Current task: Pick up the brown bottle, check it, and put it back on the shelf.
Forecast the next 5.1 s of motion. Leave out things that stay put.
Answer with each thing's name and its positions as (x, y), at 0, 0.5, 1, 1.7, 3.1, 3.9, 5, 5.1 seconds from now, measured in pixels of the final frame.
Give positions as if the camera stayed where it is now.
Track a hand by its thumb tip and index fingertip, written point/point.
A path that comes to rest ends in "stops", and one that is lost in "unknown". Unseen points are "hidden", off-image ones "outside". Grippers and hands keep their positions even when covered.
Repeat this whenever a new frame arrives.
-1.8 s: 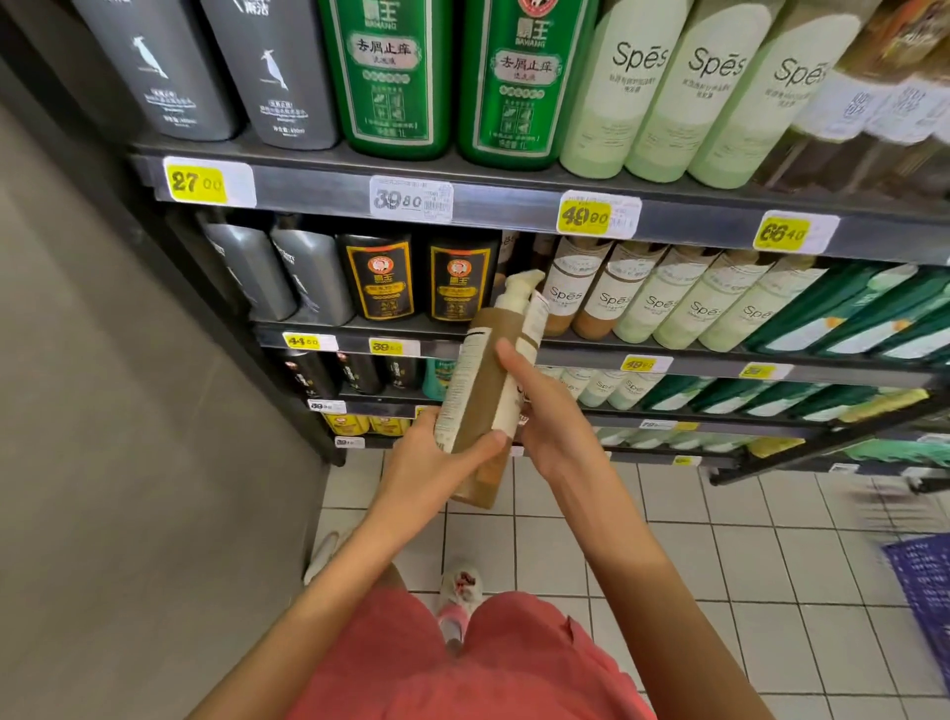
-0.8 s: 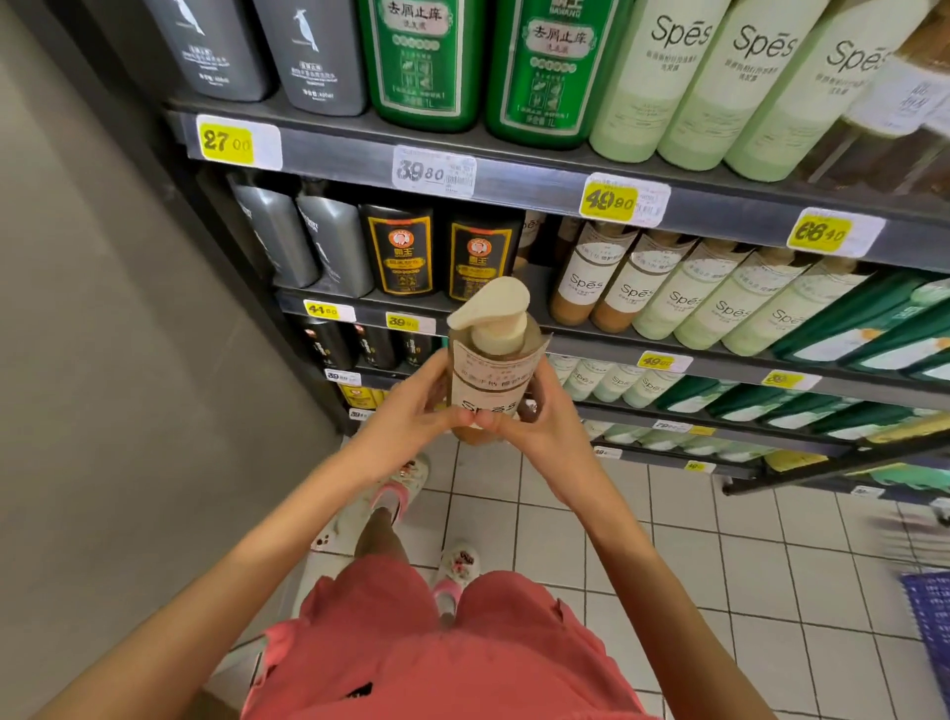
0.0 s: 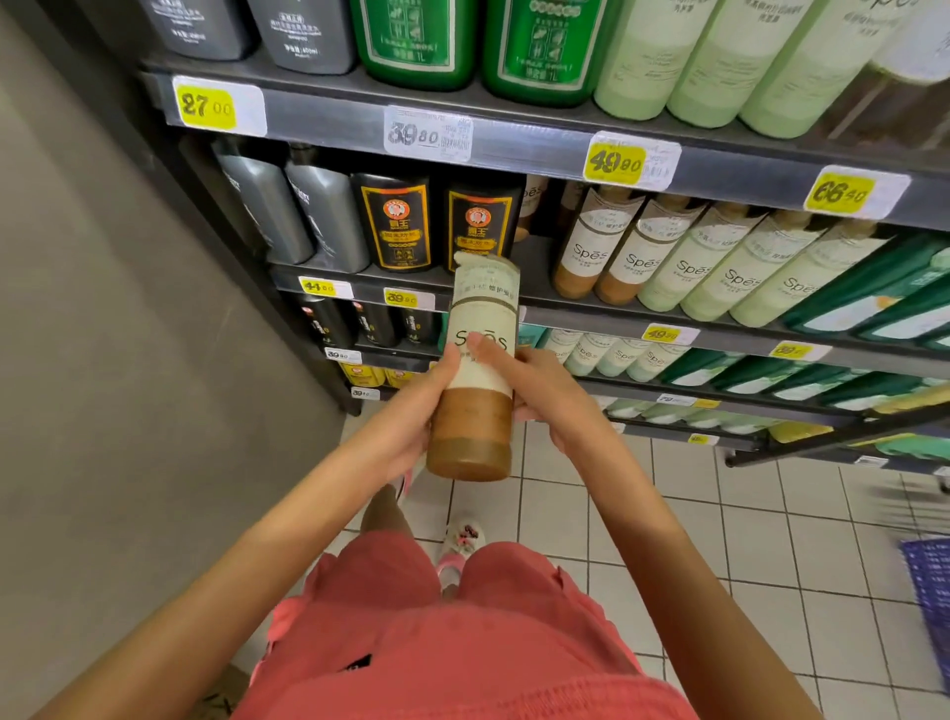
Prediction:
brown Spes pump bottle: (478, 368) (515, 308) (531, 244) (532, 230) (546, 225) stops
brown Spes pump bottle: (594, 242) (594, 242) (594, 242) (594, 242) (588, 243) (587, 274) (584, 345) (574, 348)
left hand: (463, 348)/(485, 360) (472, 312)/(505, 316) (492, 281)/(495, 269) (456, 304)/(464, 303) (480, 329)/(496, 326) (494, 347)/(509, 341) (586, 412)/(589, 385) (568, 400)/(593, 393)
right hand: (469, 339)/(472, 364) (494, 332)/(518, 313) (509, 269)/(549, 258) (513, 258)/(561, 249) (590, 227)/(631, 196) (563, 294)/(611, 248) (633, 288)/(560, 285) (621, 300)/(561, 291)

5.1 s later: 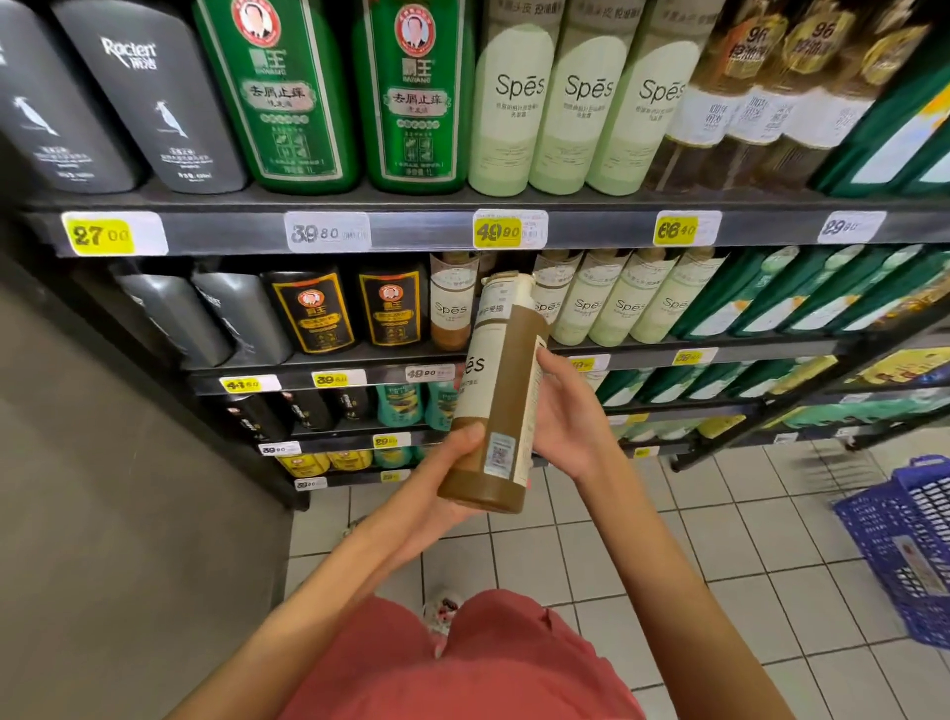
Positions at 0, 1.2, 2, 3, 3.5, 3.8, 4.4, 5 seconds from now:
brown Spes pump bottle: (497, 393) (487, 378) (465, 383) (481, 393) (501, 416) (507, 382) (497, 341) (499, 312)
left hand: (496, 442)/(522, 430) (493, 402)/(484, 388) (464, 420)/(470, 396) (484, 413)/(482, 409) (493, 376)/(502, 400) (495, 402)/(506, 393) (476, 347)/(482, 342) (420, 363)/(429, 356)
right hand: (523, 345)/(475, 345) (461, 354)/(488, 346) (461, 412)/(462, 384) (495, 402)/(479, 402) (509, 375)/(492, 410) (500, 402)/(505, 369) (475, 368)/(504, 341) (473, 333)/(511, 313)

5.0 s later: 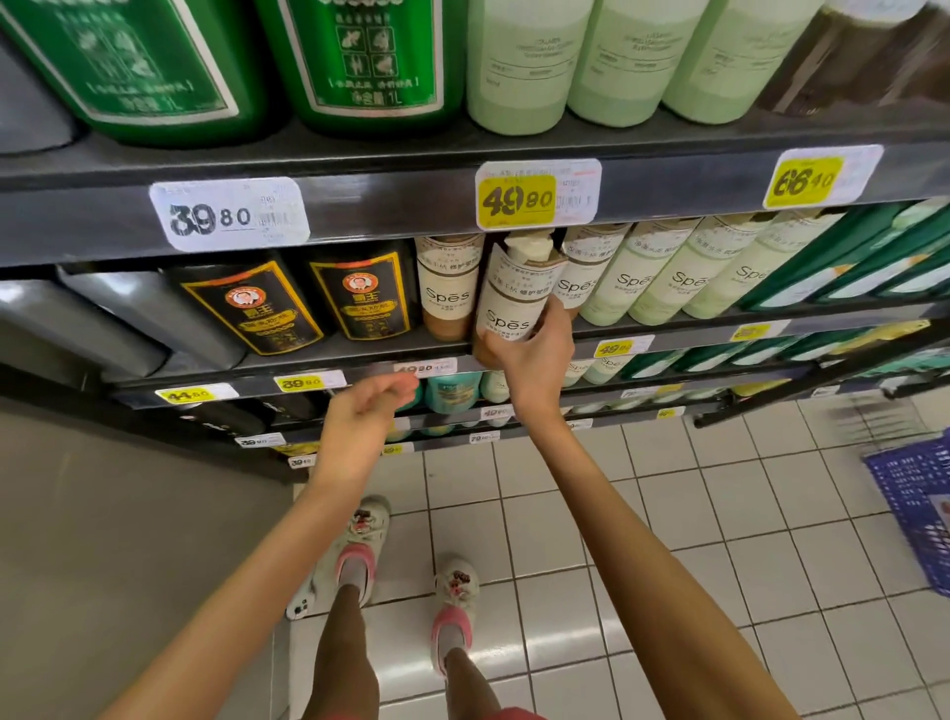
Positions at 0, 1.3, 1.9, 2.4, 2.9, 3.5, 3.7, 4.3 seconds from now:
brown Spes pump bottle: (515, 300) (515, 278) (520, 285) stops
brown Spes pump bottle: (585, 266) (585, 266) (572, 278) (578, 281) (584, 295) (562, 451) (551, 470) (523, 534)
left hand: (408, 387)/(420, 373) (419, 419)/(442, 408) (422, 439)/(444, 426) (412, 463)/(435, 451) (423, 530)/(446, 518) (573, 576)/(496, 451) (559, 582)/(510, 496) (528, 651)/(526, 574)
right hand: (480, 328)/(531, 296) (495, 308)/(532, 305) (574, 249)/(603, 230) (568, 283)/(616, 228) (564, 319)/(613, 262) (580, 382)/(596, 403) (561, 395)/(553, 399) (570, 464)/(497, 432)

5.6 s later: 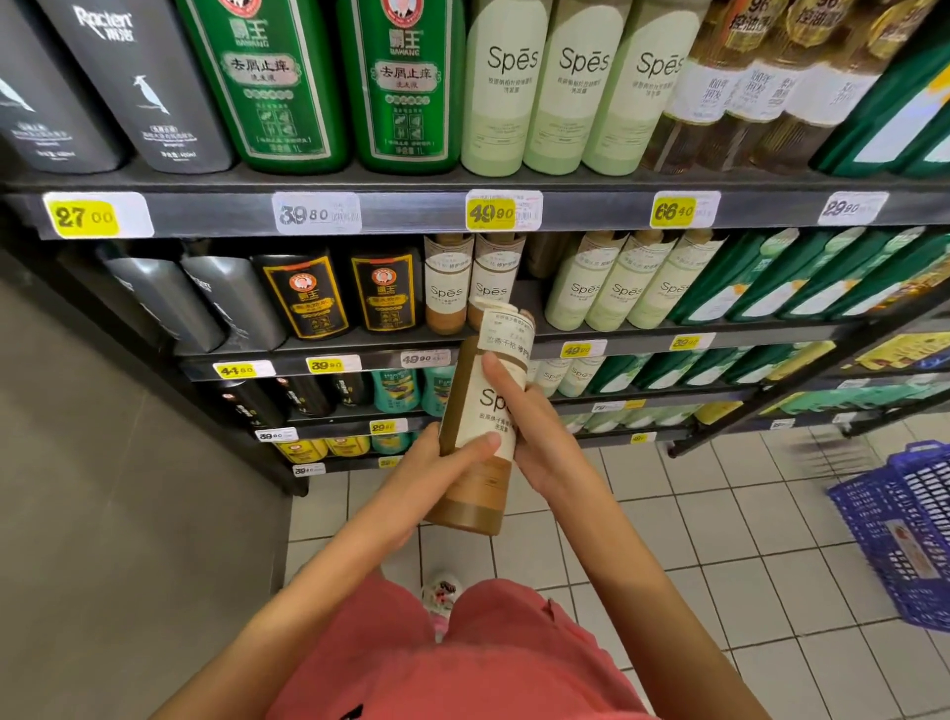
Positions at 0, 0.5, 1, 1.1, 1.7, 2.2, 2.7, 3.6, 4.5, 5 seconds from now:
brown Spes pump bottle: (484, 416) (475, 407) (473, 390) (473, 391) (479, 443) (514, 415) (544, 357) (549, 284) (541, 281) (539, 279)
left hand: (499, 435)/(485, 416) (476, 445)/(471, 407) (468, 444)/(468, 384) (471, 442)/(470, 379) (471, 408)/(486, 437) (497, 400)/(535, 412) (514, 358)/(540, 361) (469, 364)/(480, 356) (437, 398)/(453, 393) (446, 413)/(463, 405)
right hand: (477, 363)/(478, 376) (475, 415)/(461, 394) (458, 442)/(481, 371) (459, 445)/(481, 369) (469, 390)/(461, 431) (512, 387)/(496, 409) (518, 379)/(543, 366) (521, 303)/(564, 294) (521, 306)/(554, 300) (520, 302)/(551, 297)

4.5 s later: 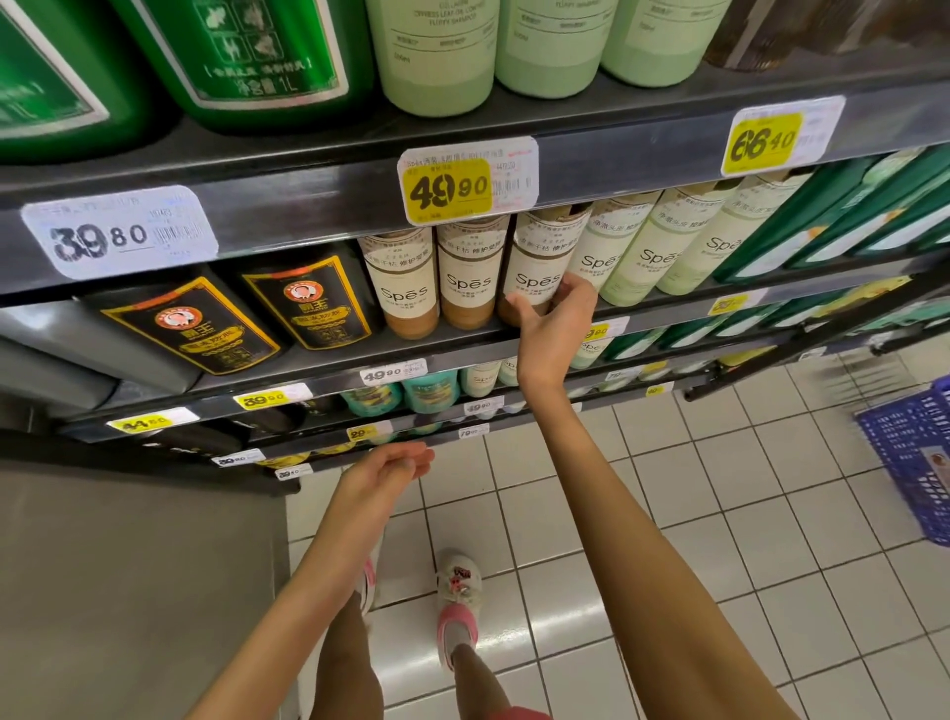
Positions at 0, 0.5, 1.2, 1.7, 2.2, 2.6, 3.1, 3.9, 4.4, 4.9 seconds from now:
light green Spes pump bottle: (606, 242) (606, 242) (595, 254) (604, 254) (602, 254) (600, 250) (607, 328) (540, 456) (532, 452) (528, 467)
left hand: (409, 460)/(431, 446) (424, 482)/(446, 464) (414, 477)/(433, 466) (442, 491)/(461, 478) (470, 489)/(490, 477) (447, 484)/(465, 471) (498, 492)/(481, 435) (539, 597)/(528, 524) (559, 592)/(487, 503) (517, 597)/(517, 516)
right hand: (513, 294)/(559, 280) (512, 290)/(554, 277) (595, 219)/(629, 172) (596, 261)/(647, 195) (594, 264)/(645, 190) (595, 253)/(634, 210) (599, 310)/(662, 257) (598, 443)/(496, 393) (519, 417)/(507, 419) (532, 438)/(500, 415)

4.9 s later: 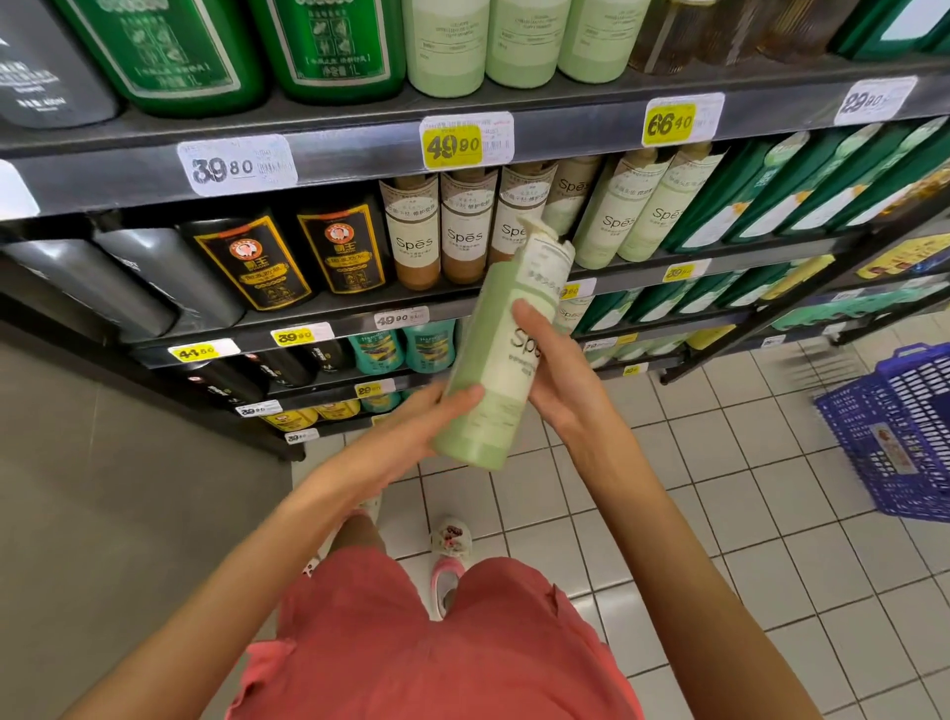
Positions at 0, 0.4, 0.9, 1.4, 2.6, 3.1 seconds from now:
light green Spes pump bottle: (506, 349) (480, 370) (487, 348) (520, 398) (578, 229) (569, 224)
left hand: (494, 389)/(497, 377) (473, 397)/(488, 391) (467, 410)/(466, 346) (517, 360)/(524, 383) (517, 275)/(525, 271) (501, 269)/(503, 271)
right hand: (507, 309)/(487, 307) (475, 372)/(460, 386) (476, 410)/(485, 350) (520, 344)/(509, 388) (551, 230)/(589, 228) (541, 231)/(593, 213)

